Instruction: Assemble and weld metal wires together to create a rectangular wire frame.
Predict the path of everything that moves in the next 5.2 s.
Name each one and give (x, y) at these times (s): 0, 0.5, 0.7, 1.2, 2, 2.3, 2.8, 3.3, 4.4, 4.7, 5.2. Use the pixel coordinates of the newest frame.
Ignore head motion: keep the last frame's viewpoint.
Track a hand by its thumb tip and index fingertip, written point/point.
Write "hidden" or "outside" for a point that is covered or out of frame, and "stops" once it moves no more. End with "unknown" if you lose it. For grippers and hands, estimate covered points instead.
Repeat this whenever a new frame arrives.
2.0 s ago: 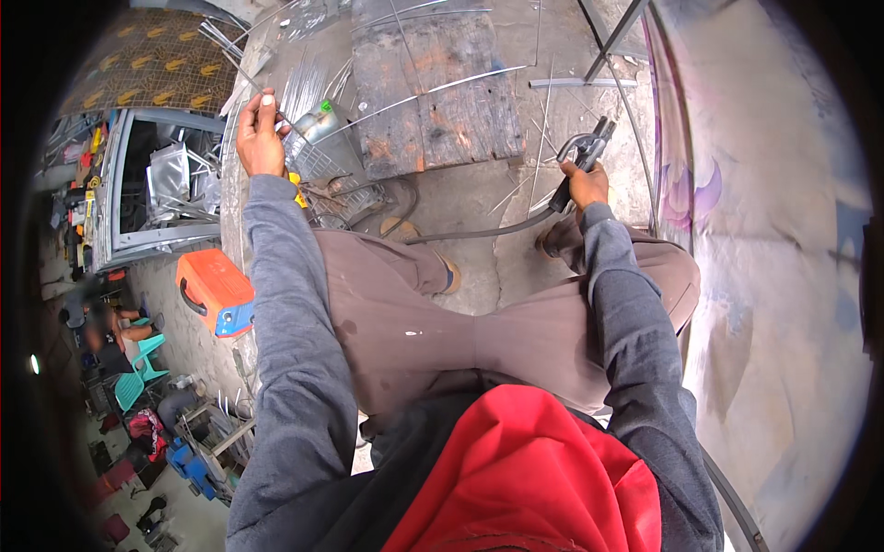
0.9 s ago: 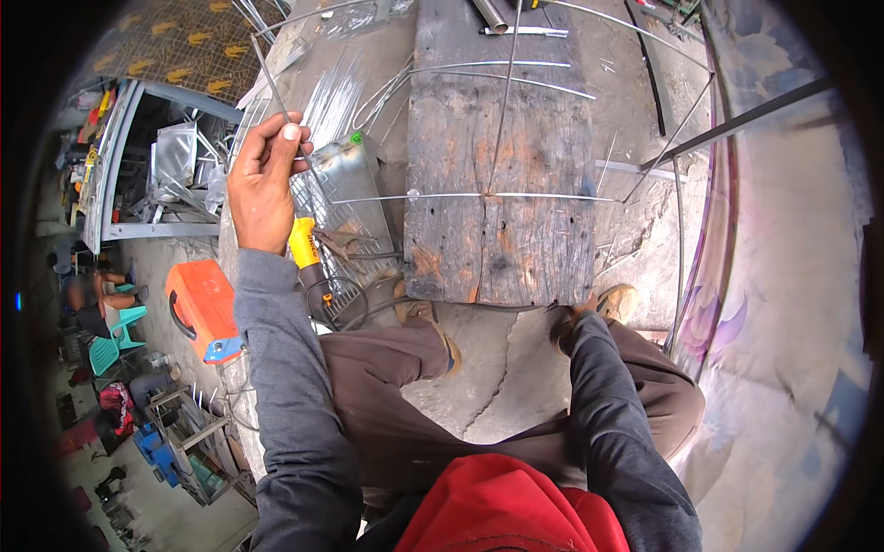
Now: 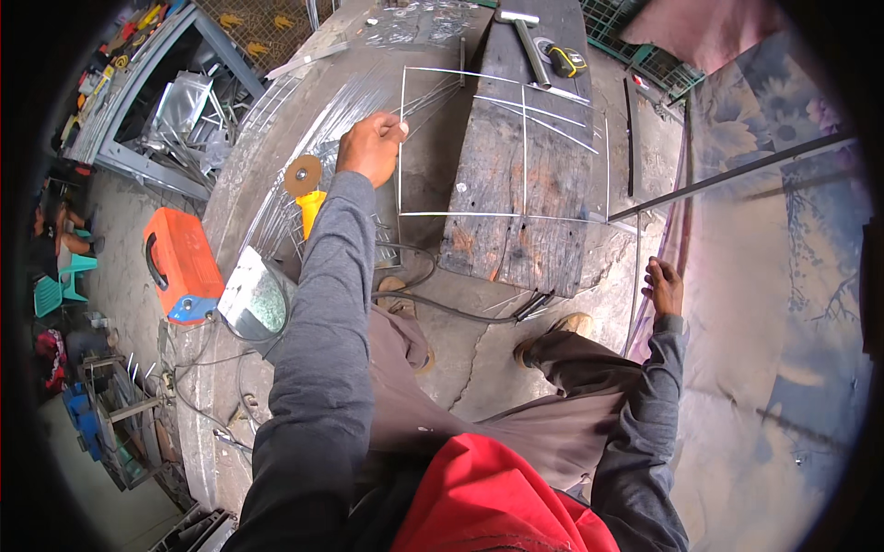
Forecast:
rectangular wire frame: (525, 148) (531, 146) (541, 141) (525, 205) (528, 218) (535, 213) stops
marker pen: (564, 94) (564, 94) (564, 94) (564, 94) (561, 96) (584, 117) (679, 246) (658, 248) (614, 254) (599, 258) (593, 261)
left hand: (401, 126)/(398, 127) (399, 132)/(393, 133) (402, 133)/(400, 132) (415, 167)/(412, 168) (429, 186)/(413, 181) (428, 158)/(410, 139) (579, 269)/(570, 258) (636, 264)/(620, 243) (613, 244)/(604, 248) (596, 249)/(588, 255) (588, 255)/(581, 260)
right hand: (652, 262)/(649, 261) (659, 234)/(655, 230) (706, 219)/(706, 210) (592, 74)/(590, 71) (585, 109)/(588, 101) (601, 119)/(601, 112) (698, 235)/(685, 216) (648, 260)/(647, 254) (614, 258)/(610, 255) (596, 263)/(597, 264) (585, 273)/(593, 272)

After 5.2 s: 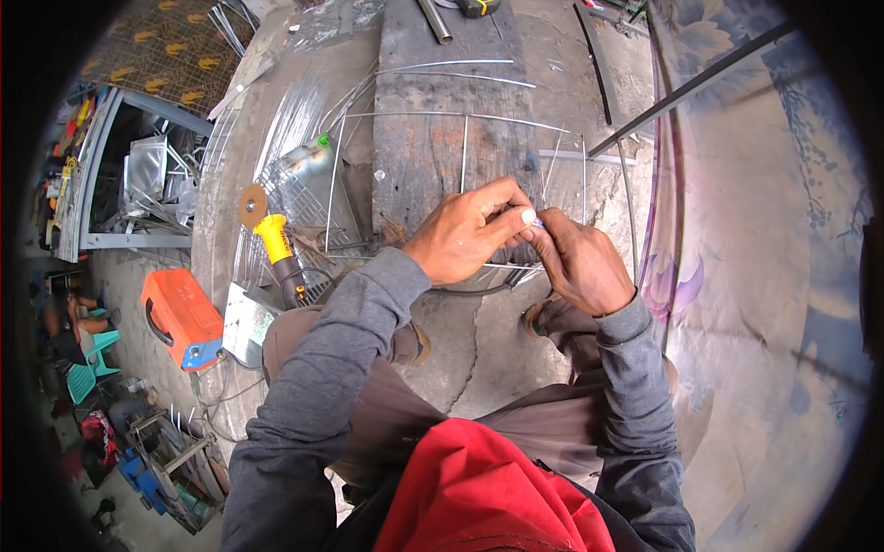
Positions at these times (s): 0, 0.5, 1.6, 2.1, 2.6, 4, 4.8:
rectangular wire frame: (463, 179) (463, 179) (463, 179) (463, 179) (462, 186) (440, 102) (459, 160)
marker pen: (535, 221) (539, 212) (593, 249) hidden hidden (763, 269) (747, 239)
left hand: (528, 214)/(526, 220) (529, 209)/(529, 201) (549, 206)/(538, 243) (524, 206)/(510, 203) (337, 168)/(336, 159) (274, 137)/(281, 122) (335, 206)/(338, 198)
right hand: (531, 236)/(545, 231) (531, 229)/(546, 217) (571, 257)/(590, 240) (592, 225)/(598, 230) (664, 173)/(649, 189) (805, 283)/(776, 249) (796, 233)/(756, 209)

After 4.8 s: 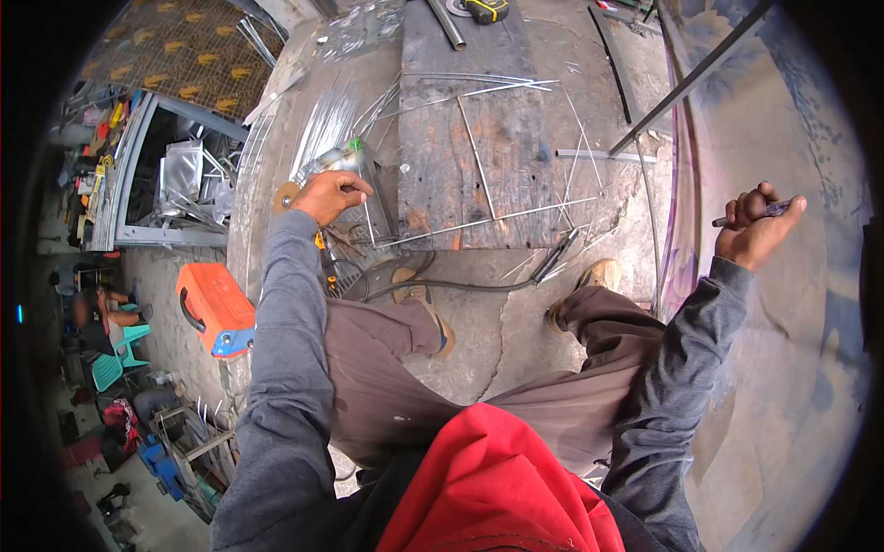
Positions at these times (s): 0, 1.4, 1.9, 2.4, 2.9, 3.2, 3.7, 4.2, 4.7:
marker pen: (753, 214) (730, 196) (544, 74) (495, 48) stops
left hand: (364, 198)/(367, 192) (359, 182)/(360, 160) (365, 129)/(352, 118) (330, 95)/(326, 94) (216, 171)/(228, 157) (355, 224)/(359, 230) (296, 207)/(301, 213) (459, 57)/(458, 53) (462, 68)/(459, 62)
right hand: (802, 203)/(759, 183) (776, 166)/(732, 163) (556, 84)/(544, 65) (530, 54)/(526, 45) (738, 257)/(737, 250) (712, 252)/(711, 246) (660, 303)/(664, 307) (641, 288)/(644, 289) (643, 282)/(647, 282)

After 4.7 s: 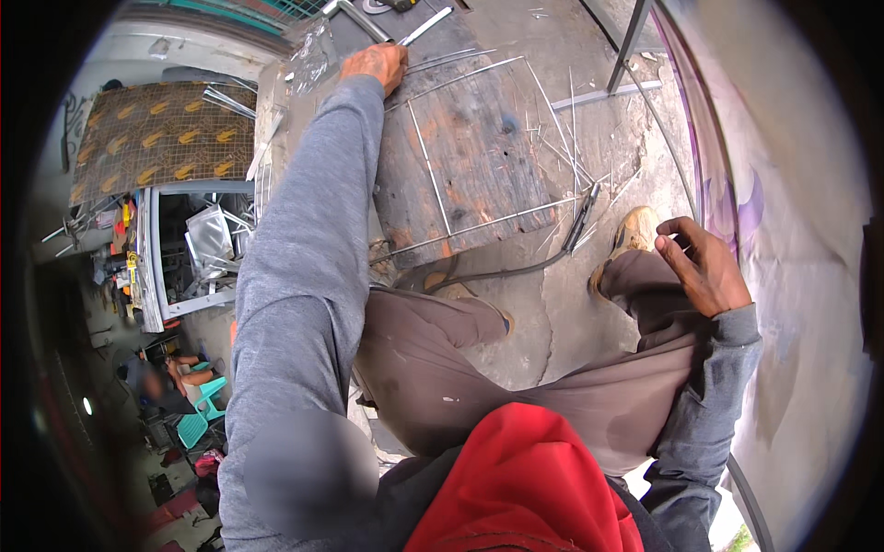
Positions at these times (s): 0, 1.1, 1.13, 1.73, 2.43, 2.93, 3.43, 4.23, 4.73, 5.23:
short straight metal wire: (445, 62) (489, 146) (490, 146) (491, 146) (490, 143) stops
left hand: (402, 64)/(398, 59) (493, 133)/(486, 147) stops
right hand: (664, 241)/(671, 237) (657, 220)/(661, 218) stops

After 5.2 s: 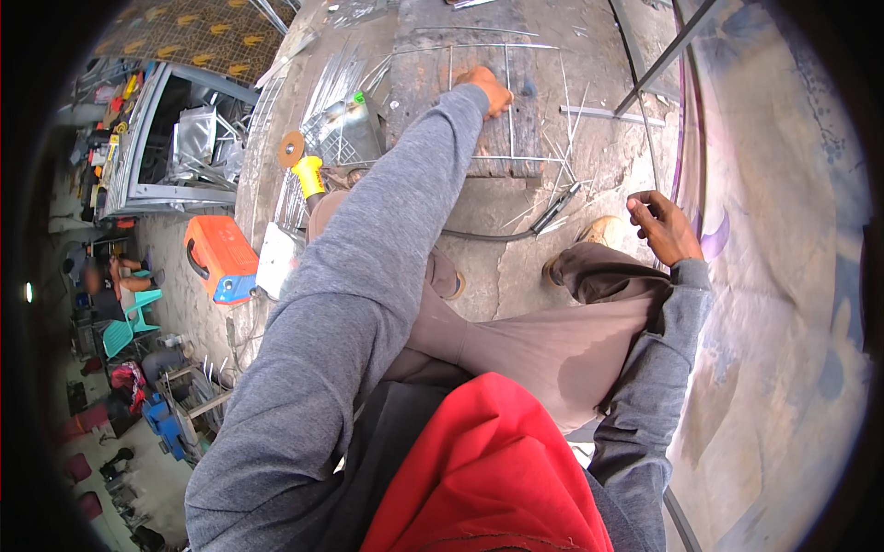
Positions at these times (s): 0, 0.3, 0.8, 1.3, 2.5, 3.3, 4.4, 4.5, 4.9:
rusty metal ground clamp: hidden hidden (350, 167) (340, 181) (325, 87) (460, 88) (448, 89) stops
left hand: (513, 99)/(504, 106) (519, 99)/(510, 108) (373, 59)/(372, 67) (364, 185)/(353, 196) (334, 105)/(324, 113) (455, 92)/(425, 97) (445, 99)/(421, 103) stops
right hand: (632, 201)/(636, 209) (635, 201)/(637, 210) (644, 208)/(646, 215) (644, 211)/(649, 221) (634, 191)/(639, 191) (512, 103)/(534, 110) stops

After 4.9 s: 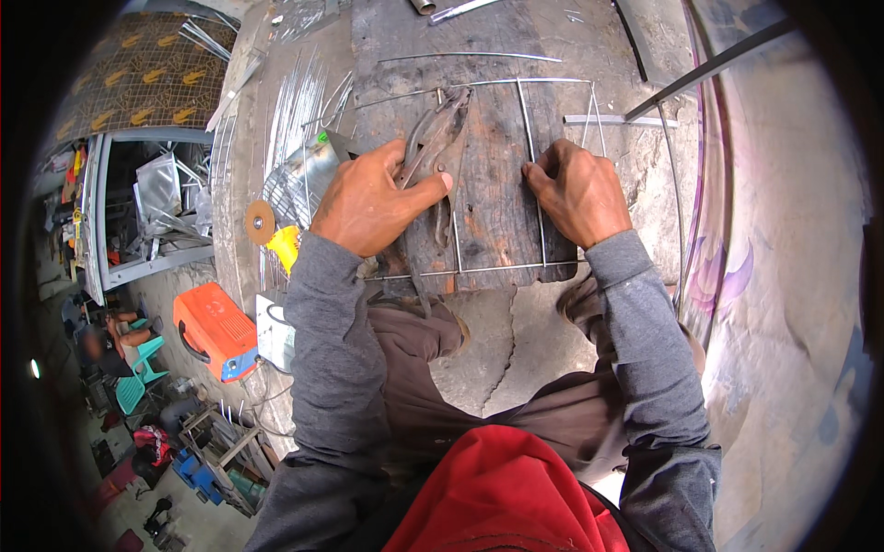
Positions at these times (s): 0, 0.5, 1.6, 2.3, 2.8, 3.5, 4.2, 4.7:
rusty metal ground clamp: (435, 141) (439, 144) (480, 146) (487, 146) (505, 152) (512, 154) (503, 153) (505, 158)
left hand: (443, 181)/(401, 186) (449, 182)/(396, 192) (480, 184)/(448, 147) (482, 183)/(452, 155) (495, 190)/(461, 167) (503, 195)/(467, 169) (500, 187)/(461, 160) (496, 191)/(456, 170)
right hand: (535, 169)/(552, 175) (534, 170)/(553, 176) (530, 166)/(552, 167) (529, 167)/(551, 168) (529, 168)/(553, 170) (531, 175)/(550, 171) (641, 203)/(635, 211) (557, 246)/(575, 248)

